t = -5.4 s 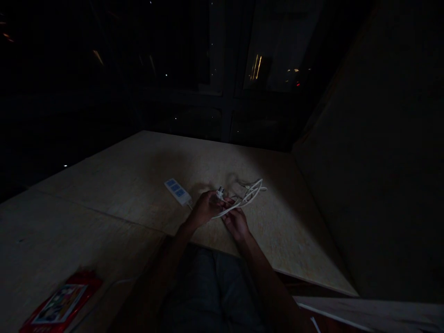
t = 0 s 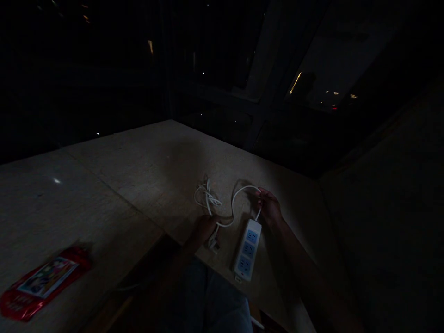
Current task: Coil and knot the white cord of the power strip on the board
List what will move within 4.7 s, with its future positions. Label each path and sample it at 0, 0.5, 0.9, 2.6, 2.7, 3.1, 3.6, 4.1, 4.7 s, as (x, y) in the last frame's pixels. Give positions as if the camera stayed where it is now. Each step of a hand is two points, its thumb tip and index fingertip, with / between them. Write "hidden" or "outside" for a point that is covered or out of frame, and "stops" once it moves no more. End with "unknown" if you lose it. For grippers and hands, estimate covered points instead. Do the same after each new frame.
left hand: (218, 218)/(218, 230) (224, 219)/(223, 220) (221, 207)/(221, 212) (229, 212)/(228, 209) (222, 210)/(221, 212) (227, 212)/(226, 213) (239, 225)/(241, 221) (236, 220)/(234, 213) (238, 219)/(235, 217)
right hand: (260, 193)/(260, 190) (249, 198)/(255, 189) (235, 220)/(233, 212) (291, 211)/(281, 212) (287, 212)/(279, 213) (267, 196)/(264, 192) (260, 190)/(267, 182) (250, 197)/(251, 196) (241, 209)/(236, 203)

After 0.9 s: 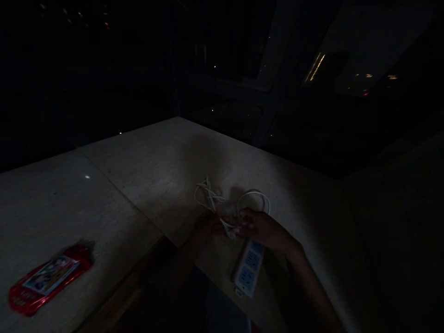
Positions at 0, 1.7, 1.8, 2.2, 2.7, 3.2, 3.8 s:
left hand: (222, 211)/(223, 216) (232, 217)/(230, 213) (223, 215)/(222, 217) (229, 217)/(228, 217) (242, 232)/(245, 227) (239, 226)/(237, 218) (240, 226)/(238, 222)
right hand: (236, 228)/(235, 218) (303, 223)/(292, 221) (299, 223)/(289, 222) (276, 200)/(273, 194) (266, 194)/(276, 184) (256, 200)/(258, 198) (244, 214)/(240, 206)

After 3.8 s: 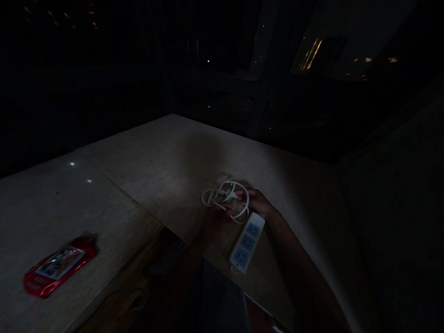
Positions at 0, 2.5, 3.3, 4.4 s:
white power strip with cord: (247, 242) (248, 242) (201, 210) (200, 207)
right hand: (237, 200)/(234, 194) (306, 167)/(309, 169) (363, 182)/(364, 176) (278, 194)/(284, 191)

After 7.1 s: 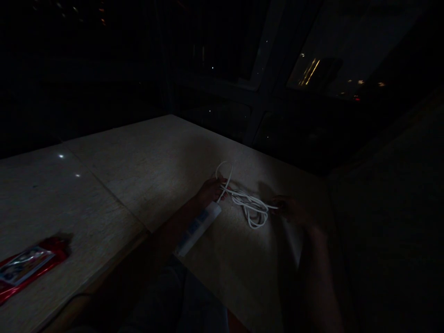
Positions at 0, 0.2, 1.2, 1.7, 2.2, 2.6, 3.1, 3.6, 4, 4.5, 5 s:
white power strip with cord: (199, 228) (202, 229) (204, 237) (204, 239) (187, 234) (184, 211) (174, 207) (171, 208) (172, 201) (168, 201) (156, 200)
left hand: (225, 176)/(227, 182) (231, 178)/(234, 184) (242, 191)/(244, 201) (242, 193)/(244, 207) (225, 181)/(219, 188) (215, 167)/(213, 168) unknown
right hand: (272, 209)/(268, 204) (274, 200)/(271, 199) (261, 201)/(257, 186) (251, 200)/(246, 194) (291, 179)/(293, 181) (291, 181)/(297, 184) (259, 189)/(268, 185) (238, 206)/(239, 203) (224, 217)/(224, 215) (178, 213)/(181, 217) (179, 211)/(180, 228)

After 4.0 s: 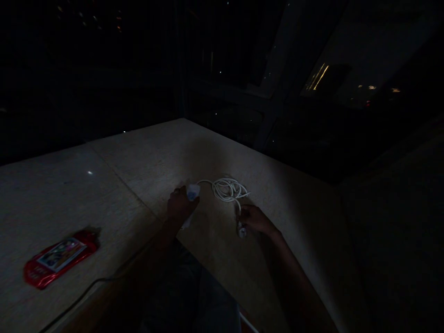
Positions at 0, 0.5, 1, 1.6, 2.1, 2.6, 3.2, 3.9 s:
white power strip with cord: (189, 202) (185, 201) (175, 200) stops
left hand: (197, 198)/(187, 190) (184, 209)/(185, 194) (175, 205)/(174, 199) (238, 253)/(245, 252) (243, 258)/(249, 259) (241, 259)/(250, 260) (241, 259)/(249, 260) (216, 214)/(213, 218)
right hand: (238, 219)/(237, 217) (194, 213)/(196, 217) (196, 211)/(197, 228) (277, 287)/(271, 299) (297, 297)/(286, 304) (294, 296)/(283, 300) (291, 297)/(280, 300) (300, 298)/(289, 305)

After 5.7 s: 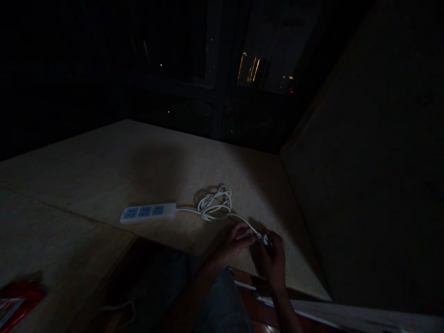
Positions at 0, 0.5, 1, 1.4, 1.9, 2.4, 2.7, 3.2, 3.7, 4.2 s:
white power strip with cord: (148, 213) (148, 213) (149, 213) (150, 214) (152, 213) (154, 212) (155, 212) stops
left hand: (255, 239)/(250, 228) (216, 228)/(226, 222) (219, 227)/(225, 224) (227, 230)/(230, 218) (227, 234)/(233, 220) (227, 235)/(232, 221) (227, 234)/(230, 221) (226, 234)/(228, 224) (223, 232)/(227, 228) (217, 235)/(224, 226)
right hand: (258, 240)/(263, 232) (269, 240)/(271, 234) (269, 246)/(274, 235) (265, 244)/(270, 235) (263, 239)/(267, 237) (266, 239)/(268, 238) (268, 238)/(267, 239) (275, 237)/(265, 238) (276, 238)/(266, 239) (266, 246)/(271, 231)

